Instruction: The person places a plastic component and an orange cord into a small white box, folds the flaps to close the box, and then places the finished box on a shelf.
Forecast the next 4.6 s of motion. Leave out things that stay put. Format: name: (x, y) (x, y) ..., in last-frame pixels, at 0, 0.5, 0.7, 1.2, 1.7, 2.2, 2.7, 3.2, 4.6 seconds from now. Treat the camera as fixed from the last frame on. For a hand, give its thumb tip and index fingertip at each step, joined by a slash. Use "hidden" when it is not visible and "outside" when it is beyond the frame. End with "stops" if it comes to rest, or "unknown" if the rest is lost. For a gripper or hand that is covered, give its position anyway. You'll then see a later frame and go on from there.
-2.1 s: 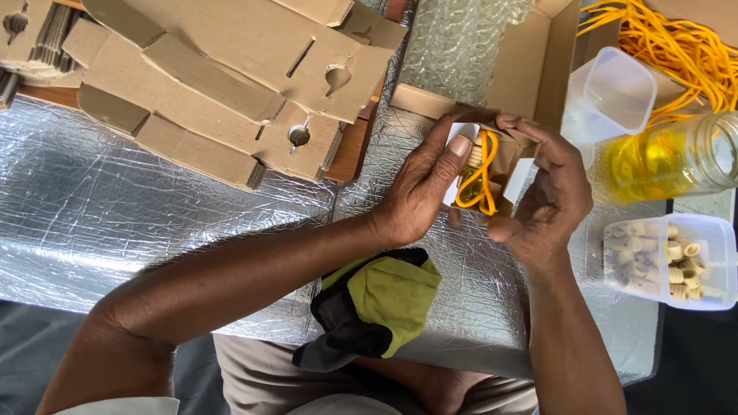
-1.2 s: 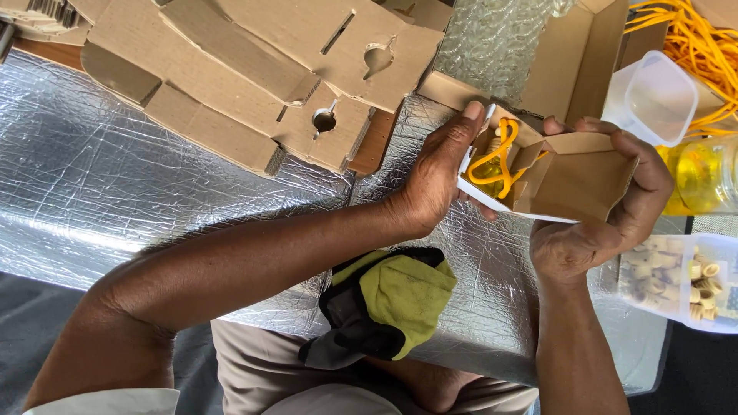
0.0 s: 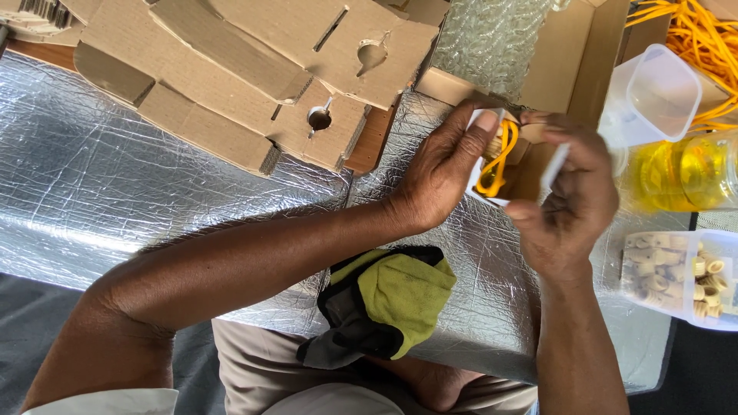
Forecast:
small white cardboard box: (507, 159) (494, 157) (489, 157) (492, 161) (494, 160) (496, 160) (494, 159) (492, 157) (518, 188)
left hand: (488, 119)/(509, 112) (492, 126)/(507, 106) (494, 127)/(507, 113) (489, 135)/(494, 116) (490, 134)/(493, 116) (494, 136)/(497, 113) (510, 145)/(501, 116) (505, 142)/(514, 103) (532, 167)/(528, 135)
right hand: (508, 209)/(544, 132) (482, 209)/(515, 126) (481, 212)/(514, 124) (503, 166)/(509, 128) (492, 172)/(508, 131) (496, 173)/(519, 112) (493, 215)/(537, 99) (449, 225)/(544, 108) (559, 176)/(557, 139)

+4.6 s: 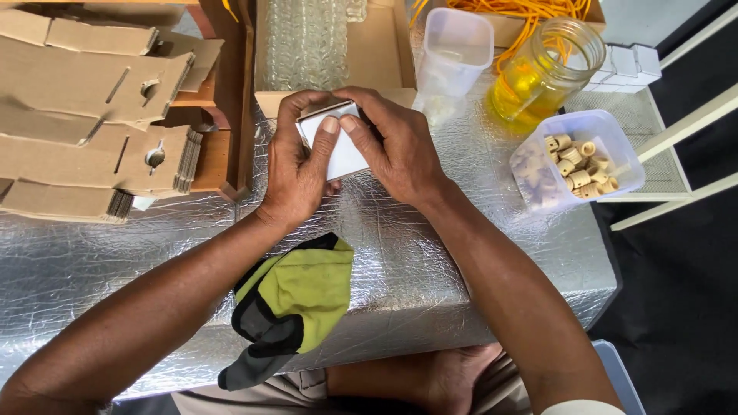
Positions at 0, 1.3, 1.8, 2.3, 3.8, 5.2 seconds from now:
small white cardboard box: (336, 141) (349, 146) (354, 155) (349, 145) (352, 131) (390, 129)
left hand: (330, 118)/(331, 100) (338, 102)/(350, 117) (340, 104)/(356, 130) (328, 95)/(351, 126) (324, 97)/(365, 113) (356, 142)/(358, 153)
right hand: (348, 114)/(333, 89) (360, 109)/(362, 118) (358, 102)/(360, 120) (343, 109)/(350, 98) (318, 194)/(347, 57) (403, 164)/(422, 95)

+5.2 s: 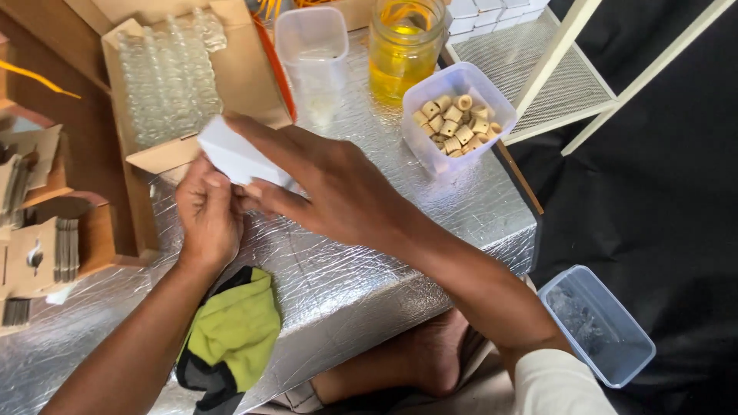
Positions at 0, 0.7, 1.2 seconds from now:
small white cardboard box: (244, 156) (586, 69) (486, 59)
left hand: (222, 177)/(242, 182) (289, 208)/(304, 207) (285, 212)/(295, 209)
right hand: (259, 187)/(238, 121) (594, 70)/(594, 56) (495, 58)/(498, 54)

